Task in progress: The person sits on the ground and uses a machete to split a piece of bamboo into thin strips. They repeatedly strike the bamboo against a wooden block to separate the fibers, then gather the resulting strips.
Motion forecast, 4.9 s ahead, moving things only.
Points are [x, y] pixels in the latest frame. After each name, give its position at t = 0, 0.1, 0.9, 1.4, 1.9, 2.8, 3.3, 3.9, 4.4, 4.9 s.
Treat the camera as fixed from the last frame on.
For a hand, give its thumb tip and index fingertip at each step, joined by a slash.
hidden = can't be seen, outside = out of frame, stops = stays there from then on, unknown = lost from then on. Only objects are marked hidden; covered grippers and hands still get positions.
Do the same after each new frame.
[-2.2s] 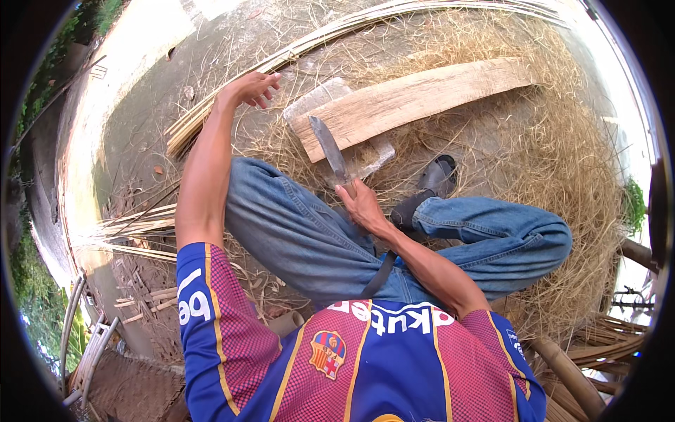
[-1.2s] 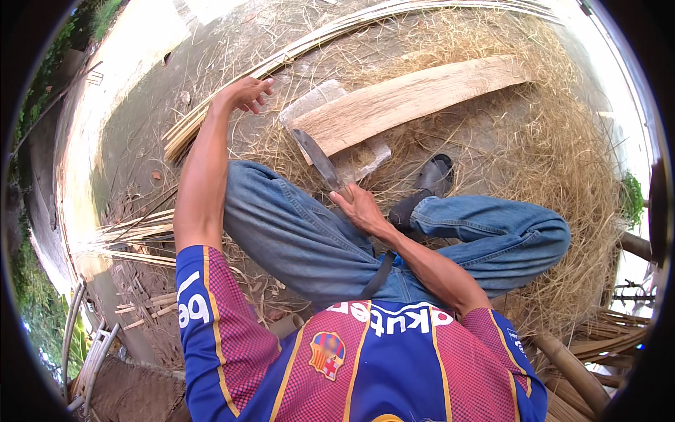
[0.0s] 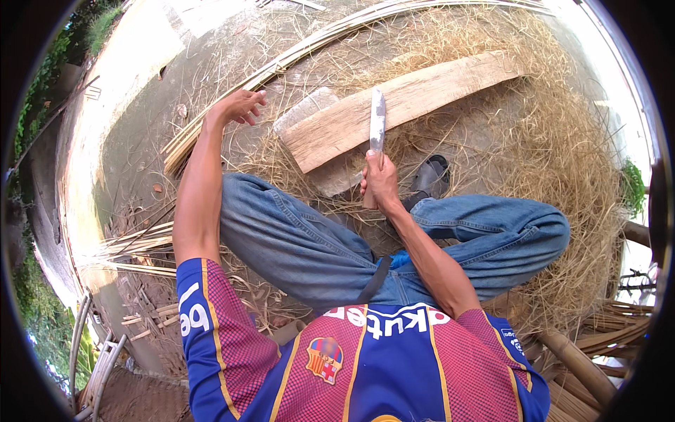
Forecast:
machete with wooden handle: [377, 137] [364, 137] [330, 151] [320, 160] [315, 160] [311, 181] [331, 166] [315, 176] [328, 166] [326, 178]
right hand: [365, 153]/[365, 165] [364, 155]/[364, 167] [344, 167]/[347, 179] [326, 187]/[335, 199] [328, 185]/[336, 194] [330, 205]/[345, 211] [335, 195]/[345, 207] [334, 197]/[346, 207] [335, 197]/[347, 211] [336, 207]/[348, 218]

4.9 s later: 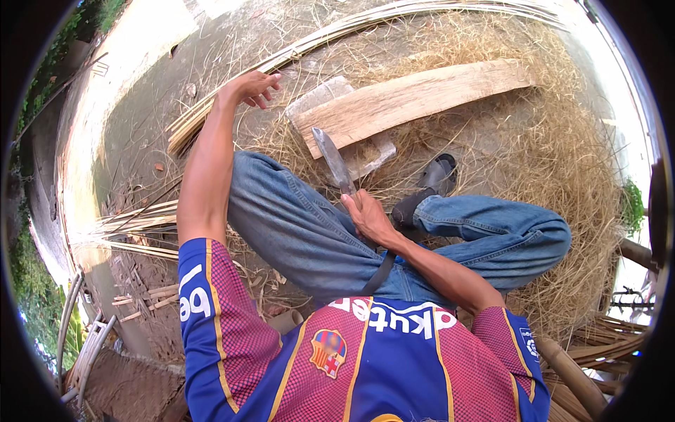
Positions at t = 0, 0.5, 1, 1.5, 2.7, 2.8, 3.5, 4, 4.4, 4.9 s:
machete with wooden handle: [337, 167] [341, 162] [357, 150] [325, 174] [395, 130] [390, 130] [490, 114] [480, 102] [473, 96] [471, 92]
right hand: [344, 196]/[356, 208] [343, 199]/[354, 213] [355, 186]/[363, 200] [344, 197]/[359, 201] [392, 152]/[388, 168] [384, 159]/[388, 168] [482, 128]/[486, 139] [472, 125]/[476, 130] [468, 121]/[469, 125] [466, 120]/[466, 127]

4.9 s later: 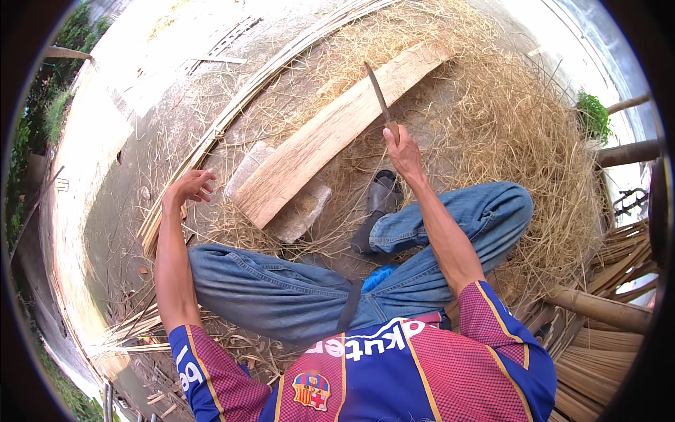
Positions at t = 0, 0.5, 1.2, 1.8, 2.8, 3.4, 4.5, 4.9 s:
machete with wooden handle: [382, 101] [358, 117] [312, 77] [322, 76] [330, 178] [326, 197] [326, 181] [317, 181]
thin bamboo sliver: hidden hidden hidden hidden [314, 150] [294, 188] [300, 178] [304, 180]
left hand: [210, 169]/[212, 180] [214, 166]/[215, 176] [227, 171]/[225, 177] [266, 141]/[252, 147] [289, 190]/[288, 195] [274, 205]/[274, 206] [289, 190]/[284, 198] [299, 187]/[294, 192]
right hand: [386, 130]/[392, 136] [367, 143]/[375, 143] [303, 89]/[311, 93] [317, 99]/[318, 100] [348, 210]/[359, 208] [342, 234]/[352, 231] [341, 224]/[350, 218] [335, 214]/[344, 211]

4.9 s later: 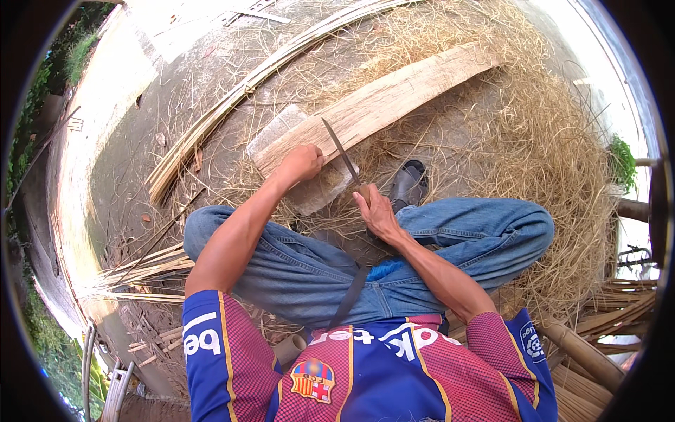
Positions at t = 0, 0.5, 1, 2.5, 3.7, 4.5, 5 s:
machete with wooden handle: [344, 157] [339, 150] [333, 148] [338, 142] [332, 138] [331, 145] [336, 139]
right hand: [356, 195]/[366, 193] [350, 185]/[361, 184] [344, 181]/[355, 179] stops

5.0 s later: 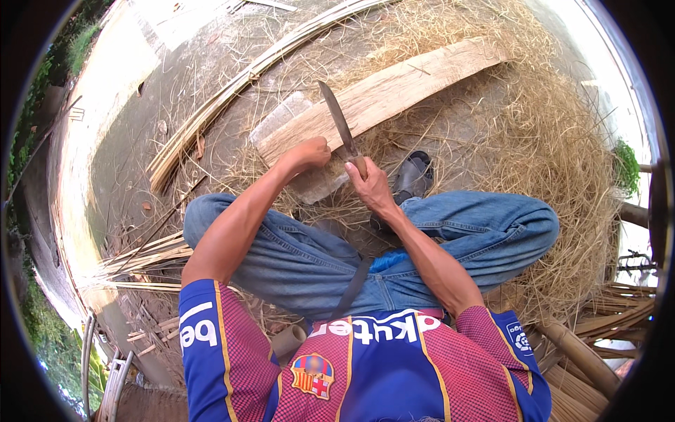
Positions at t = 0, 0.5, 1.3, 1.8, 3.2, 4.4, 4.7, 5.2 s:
left hand: [326, 159]/[320, 160] [322, 160]/[319, 157] [326, 143]/[320, 148] [324, 158]/[321, 159] [326, 149]/[322, 156] [322, 152]/[324, 160] [323, 155]/[322, 159] [325, 148]/[321, 153]

